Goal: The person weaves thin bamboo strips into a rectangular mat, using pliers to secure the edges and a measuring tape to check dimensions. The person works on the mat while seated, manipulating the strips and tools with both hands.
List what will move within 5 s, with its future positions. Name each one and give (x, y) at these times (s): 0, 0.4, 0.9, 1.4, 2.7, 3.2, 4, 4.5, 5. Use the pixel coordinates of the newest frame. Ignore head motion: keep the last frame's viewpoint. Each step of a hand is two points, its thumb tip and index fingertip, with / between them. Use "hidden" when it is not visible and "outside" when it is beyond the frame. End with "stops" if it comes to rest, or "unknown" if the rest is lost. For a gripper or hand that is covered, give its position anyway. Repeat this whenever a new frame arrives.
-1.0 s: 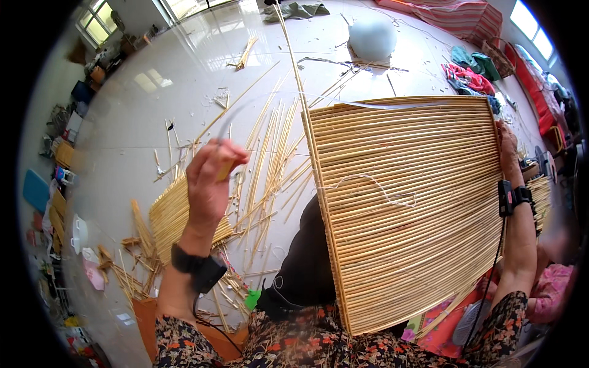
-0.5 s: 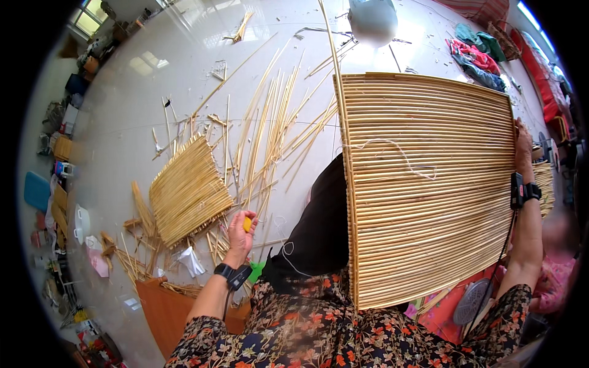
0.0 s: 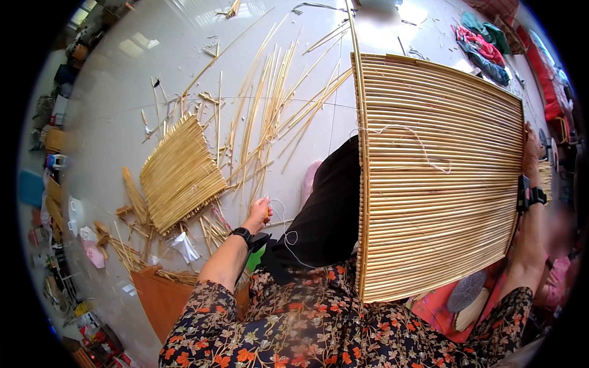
large woven bamboo mat: (440, 175) (432, 183) (419, 183) (413, 172) (414, 168) (416, 169) (417, 170) (426, 178) (419, 185)
yellow measuring tape: (269, 213) (276, 208) (289, 201) (289, 201) (289, 201) (289, 201) hidden hidden hidden
white string with needle: (417, 139) (417, 139) (417, 139) (417, 139) (417, 139) (417, 139) (417, 139) (417, 139) (397, 204)
left hand: (267, 197)/(270, 203) (287, 195)/(275, 193) (313, 70)/(322, 78) (319, 71)/(322, 72) (307, 172)/(316, 154) (313, 189)/(320, 168) (316, 195)/(309, 195) (314, 188)/(306, 196) (317, 192)/(315, 198)
right hand: (531, 127)/(523, 123) (526, 125)/(520, 122) (521, 125)/(516, 124) (458, 232)/(474, 206) (349, 224)/(341, 208) (350, 226)/(342, 208) (348, 230)/(338, 210) (383, 221)/(388, 202) (428, 190)/(429, 197)

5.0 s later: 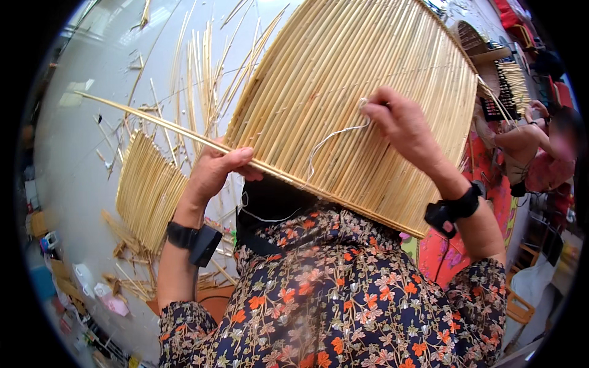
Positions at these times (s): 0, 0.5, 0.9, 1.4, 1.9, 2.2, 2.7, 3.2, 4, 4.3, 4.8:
large woven bamboo mat: (359, 106) (350, 115) (346, 112) (345, 113) (363, 116) (368, 118) (387, 111) (392, 102) (384, 97) (360, 85) (352, 46)
white string with needle: (337, 132) (341, 129) (353, 130) (369, 172) (370, 211) (374, 202) (334, 178) (317, 157) (315, 142) (307, 121) (288, 74)
left hand: (248, 152)/(253, 160) (248, 151)/(255, 158) (250, 149)/(256, 155) (253, 148)/(263, 151) (284, 160)/(300, 157) (285, 164)/(301, 164) (276, 141)/(299, 155) (277, 120)/(298, 130) (269, 104)/(300, 107) (254, 84)/(289, 94) (230, 51)/(267, 69)
right hand: (369, 107)/(375, 114) (401, 75)/(402, 88) (412, 69)/(407, 81) (533, 169)/(524, 162) (410, 232)/(412, 236) (418, 210)/(418, 213) (347, 195)/(350, 195) (341, 172)/(338, 168) (346, 161)/(338, 153) (347, 139)/(338, 128) (342, 92)/(331, 77)

